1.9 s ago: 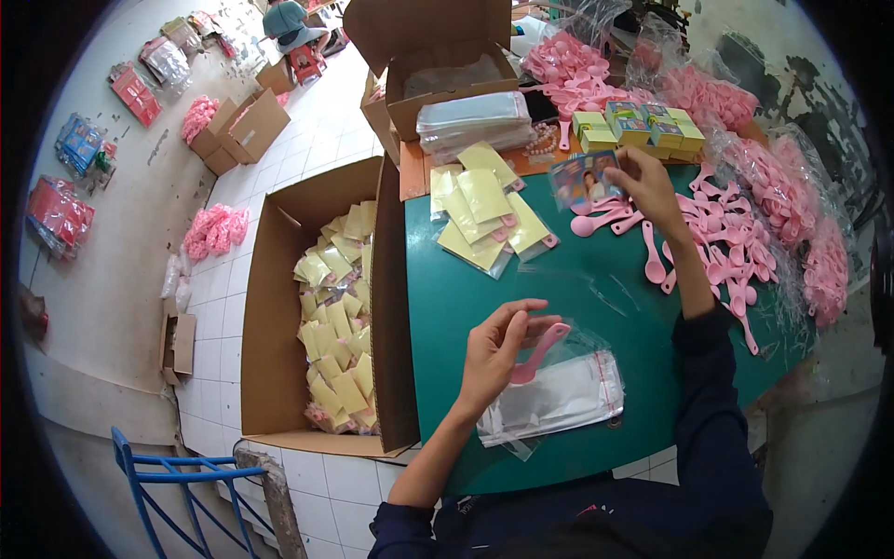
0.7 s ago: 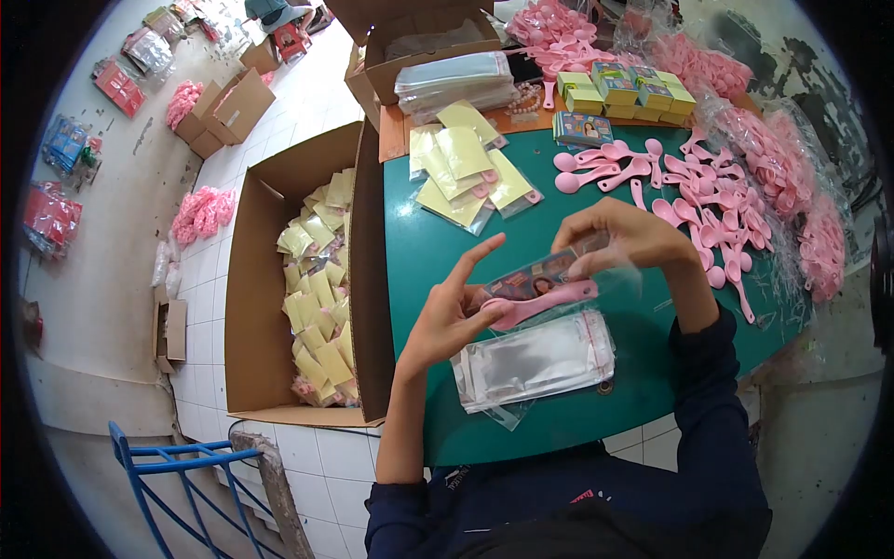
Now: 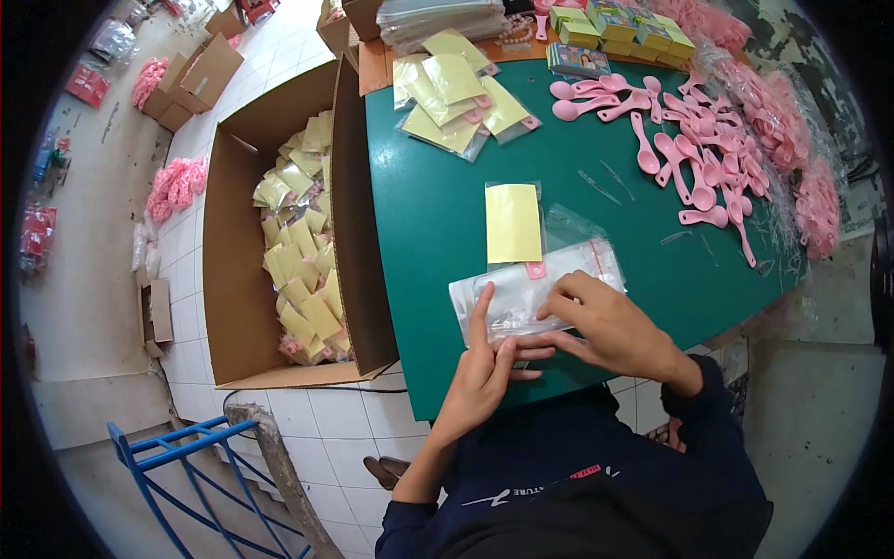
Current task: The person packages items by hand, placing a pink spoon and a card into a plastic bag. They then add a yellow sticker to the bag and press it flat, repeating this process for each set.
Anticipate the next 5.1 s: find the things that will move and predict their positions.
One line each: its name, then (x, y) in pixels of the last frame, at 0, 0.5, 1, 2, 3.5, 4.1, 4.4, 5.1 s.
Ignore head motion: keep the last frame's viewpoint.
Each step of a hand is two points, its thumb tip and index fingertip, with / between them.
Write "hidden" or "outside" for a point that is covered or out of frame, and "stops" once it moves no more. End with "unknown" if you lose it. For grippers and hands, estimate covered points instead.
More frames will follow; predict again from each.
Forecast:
picture card with yellow back: (513, 222) (509, 225) (518, 257) (505, 268) (500, 266) (503, 274) (508, 277) (512, 296)
pink plastic spoon: (534, 267) (532, 268) (549, 296) (541, 302) (541, 298) (539, 314) (542, 316) (547, 341)
clear plastic bag: (514, 252) (511, 252) (521, 275) (511, 285) (510, 283) (512, 301) stops
left hand: (509, 336)/(482, 287) (502, 347)/(450, 297) (542, 413)/(498, 336) (501, 363)/(479, 317) (525, 351)/(506, 300) (514, 356)/(526, 333) (517, 358)/(531, 340) (514, 365)/(505, 356)
right hand: (552, 340)/(551, 316) (513, 335)/(519, 318) (545, 371)/(545, 354) (540, 382)/(546, 363) (549, 371)/(546, 355) (777, 200)/(777, 189) (637, 321)/(648, 264) (561, 346)/(563, 339)

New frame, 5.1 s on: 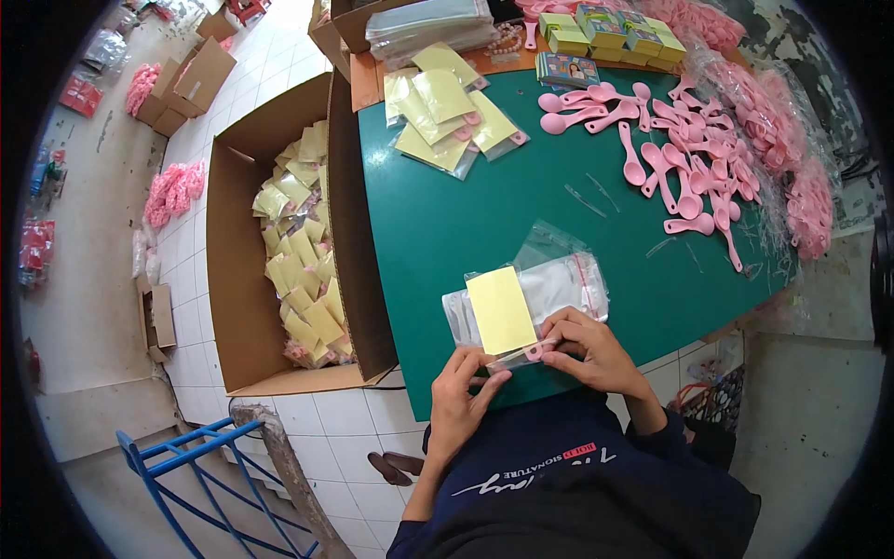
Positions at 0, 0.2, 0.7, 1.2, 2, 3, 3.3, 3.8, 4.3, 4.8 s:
picture card with yellow back: (500, 310) (500, 308) (497, 308) (432, 129) stops
clear plastic bag: (503, 317) (502, 315) (500, 315) (435, 136) stops
pink plastic spoon: (630, 155) (630, 155) (630, 155) (630, 155) (598, 212) (567, 241) (513, 254) (505, 269) (498, 283) (522, 308)
clear plastic bag: hidden hidden hidden (528, 300) (533, 278) (518, 273) (510, 243) (492, 264) (504, 275) (530, 310)
picture card with yellow back: hidden hidden hidden hidden hidden hidden (571, 39) (567, 68) (562, 194) (567, 285)
left hand: (503, 372)/(495, 364) (503, 366)/(496, 362) (489, 359)/(481, 344) (448, 210)/(427, 170) (539, 262)/(534, 241) (523, 252)/(544, 259) (488, 216)/(519, 225) (460, 251)/(499, 237) (493, 226)/(525, 238) (528, 275)/(539, 252)
right hand: (544, 356)/(546, 349) (542, 344)/(547, 344) (537, 335)/(536, 319) (586, 164)/(587, 138) (620, 186)/(621, 167) (588, 209)/(608, 191) (576, 214)/(534, 191) (587, 64)/(601, 57) (592, 186)/(584, 165) (580, 274)/(573, 248)

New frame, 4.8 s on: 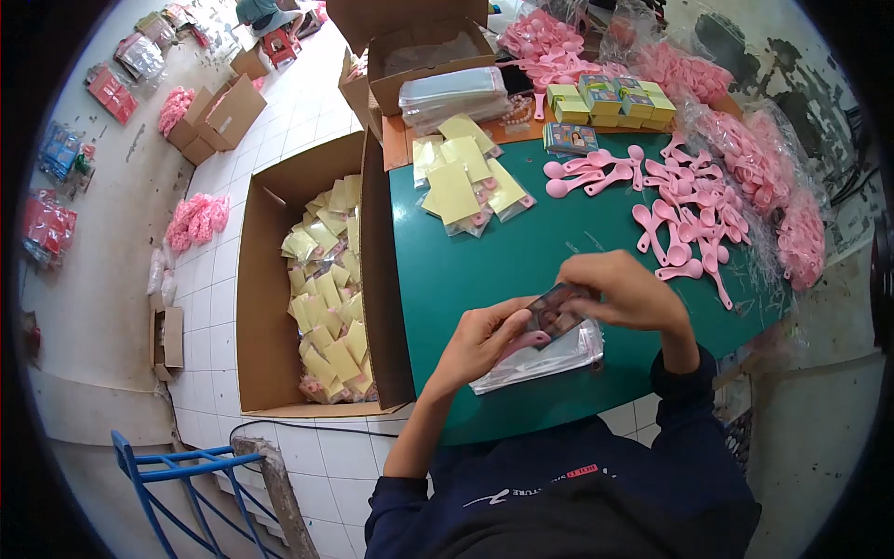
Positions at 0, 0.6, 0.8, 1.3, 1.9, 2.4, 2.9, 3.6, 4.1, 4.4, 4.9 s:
pink plastic spoon: (525, 341) (531, 372) (527, 340) (532, 343) (496, 270) (493, 270) (495, 277) hidden hidden hidden hidden
clear plastic bag: (531, 337) (545, 360) (542, 327) (548, 335) (500, 323) (504, 318) (508, 329) (522, 338) (519, 333) stops
picture card with yellow back: (557, 312) (559, 346) (540, 321) (534, 328) (498, 301) (500, 301) (502, 310) (519, 324) (518, 328) stops
left hand: (530, 311)/(539, 294) (540, 345)/(518, 275) (522, 342)/(501, 271) (513, 346)/(488, 280) (486, 367)/(470, 330) (479, 361)/(472, 327) (497, 367)/(512, 339) (511, 379)/(506, 365) (517, 371)/(509, 367) (508, 360)/(496, 359) (504, 364)/(494, 331)
right hand: (571, 308)/(565, 288) (566, 341)/(575, 330) (570, 319)/(584, 315) (564, 328)/(565, 318) (520, 384)/(516, 359) (503, 385)/(505, 370) (659, 271)/(664, 263) (552, 364)/(550, 350) (548, 349)/(552, 351) (546, 346)/(553, 345) (546, 347)/(540, 319)

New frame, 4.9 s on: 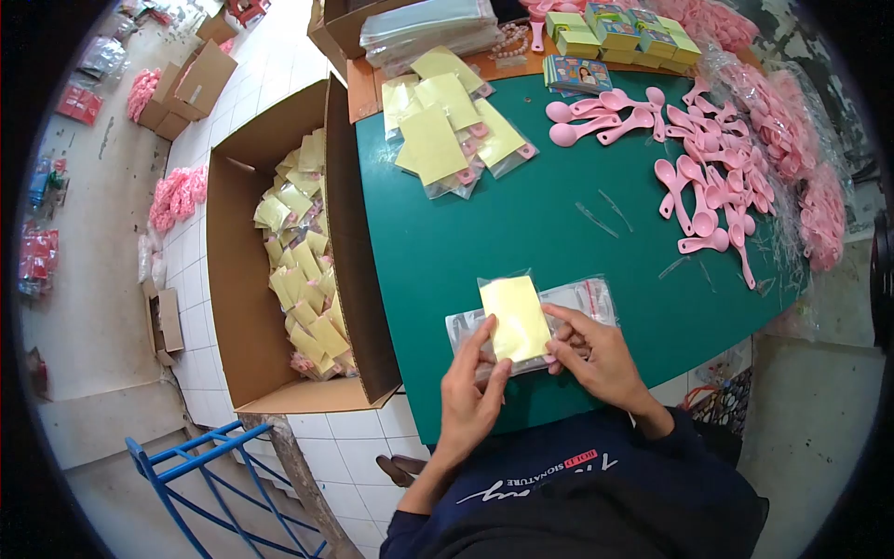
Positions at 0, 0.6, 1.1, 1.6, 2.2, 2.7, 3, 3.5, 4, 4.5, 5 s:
clear plastic bag: (515, 321) (469, 178) stops
picture card with yellow back: (514, 319) (465, 175) stops
pink plastic spoon: (673, 193) (664, 202) (613, 305) (600, 287) (538, 318) (499, 420) (455, 405) (482, 335) (528, 356) (534, 341) (529, 319)
clear plastic bag: hidden (544, 330) (540, 328) (538, 322) (545, 317) (513, 451) (480, 412) (495, 330) (532, 347) (552, 327) (503, 306)
picture card with yellow back: hidden hidden hidden hidden (582, 71) (582, 71) (582, 69) (555, 319) (546, 348) (524, 334) (495, 287)
pink plastic spoon: (581, 130) (581, 130) (581, 130) (581, 130) (581, 130) (574, 165) stops
pink plastic spoon: (627, 126) (627, 126) (627, 126) (627, 126) (627, 126) (636, 155) (634, 165) (640, 158) stops
left hand: (502, 363)/(489, 324) (557, 302)/(554, 278) (547, 289)/(540, 275) (544, 296)/(538, 263) (533, 294)/(559, 292) (486, 412)/(526, 405) (440, 372)/(483, 360) (490, 288)/(512, 296) (537, 331)/(507, 242) (504, 351)/(476, 269) (492, 366)/(468, 316)
right hand: (553, 344)/(545, 308) (683, 221)/(684, 207) (649, 294)/(646, 281) (651, 265)/(652, 250) (590, 187)/(580, 179) (596, 73)/(605, 71) (606, 66)/(615, 63) (606, 259)/(605, 239) (562, 332)/(573, 315) (566, 321)/(583, 312) (533, 377)/(527, 354)

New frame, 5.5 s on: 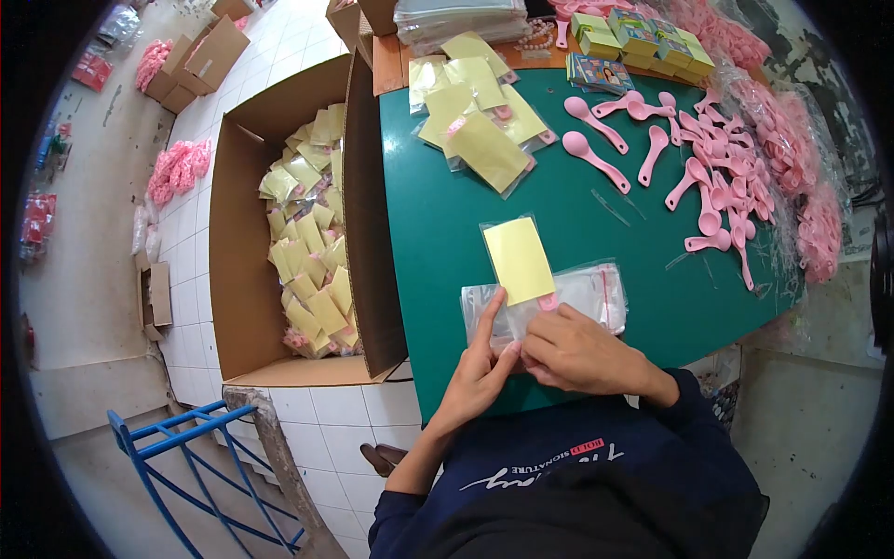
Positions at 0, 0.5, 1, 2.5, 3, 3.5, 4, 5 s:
pink plastic spoon: (548, 300) (542, 309) (554, 330) hidden hidden hidden hidden hidden
clear plastic bag: (522, 282) (523, 293) (530, 308) (469, 127) hidden hidden hidden hidden
picture card with yellow back: (518, 260) (519, 263) (528, 285) (470, 118) hidden hidden hidden hidden
pile of yellow card packets: (475, 108) (475, 108) (475, 108) (468, 106) (459, 110) (330, 181) (304, 305) (304, 305)
pink plastic spoon: (594, 159) (594, 159) (594, 159) (594, 159) (594, 159) (594, 159) (594, 159) (610, 147)
clear plastic bag: hidden hidden hidden (539, 318) (539, 318) (539, 318) (539, 318) (558, 307)
left hand: (512, 344)/(493, 292) (512, 342)/(528, 331) (503, 363)/(510, 355) (490, 174)/(442, 128) (455, 97)/(416, 76) (317, 157)/(286, 137) (266, 327)/(241, 310) (567, 280)/(562, 264)
right hand: (534, 370)/(531, 353) (725, 174)/(726, 161) (565, 360)/(567, 340) (500, 157)/(506, 86) (447, 87)/(468, 53) (318, 135)/(338, 99) (537, 115)/(530, 100) (628, 166)/(632, 164)

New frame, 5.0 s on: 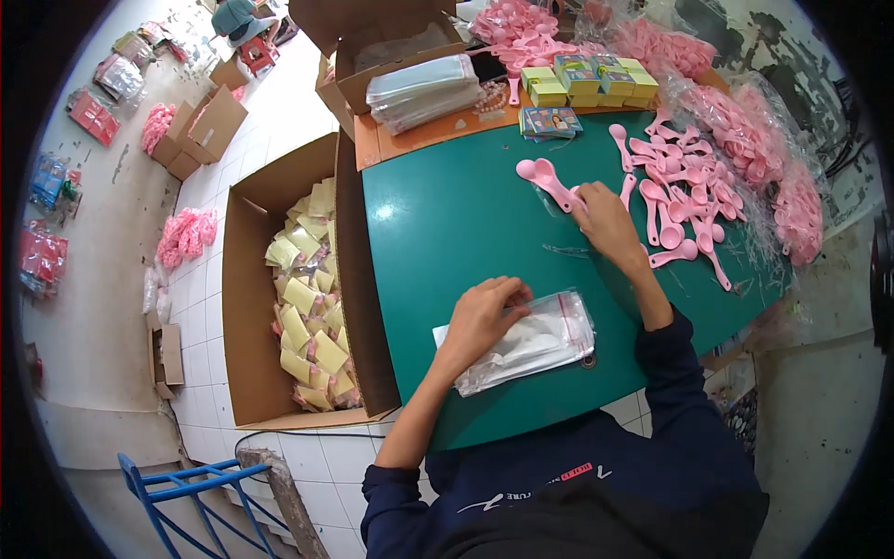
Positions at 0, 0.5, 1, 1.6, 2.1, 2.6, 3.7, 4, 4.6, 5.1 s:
pink plastic spoon: (557, 189) (567, 258) (568, 252) (545, 201) (541, 129) (545, 133) (476, 218) (453, 217) (451, 242) (472, 250)
clear plastic bag: (524, 337) (526, 335) (508, 321) (494, 284) (474, 240) (479, 238) (475, 201) (445, 200) (448, 233) (473, 239)
picture card with yellow back: (550, 120) (550, 120) (550, 120) (550, 120) (550, 120) (550, 120) (550, 120) (547, 121) (522, 164) (503, 213)
left hand: (529, 312)/(522, 299) (524, 300)/(523, 292) (509, 292)/(501, 273) (490, 254)/(488, 235) (483, 176)/(476, 153) (488, 173)/(496, 160) (472, 153)/(501, 161) (420, 145)/(460, 149) (457, 174)/(480, 189) (494, 200)/(484, 179)
right hand: (574, 202)/(579, 200) (587, 221)/(589, 225) (602, 209)/(601, 198) (580, 162)/(585, 153) (586, 87)/(591, 82) (584, 88)/(588, 82) (517, 147)/(509, 149) (560, 104)/(575, 106) (548, 154)/(547, 140) (514, 210)/(511, 203)

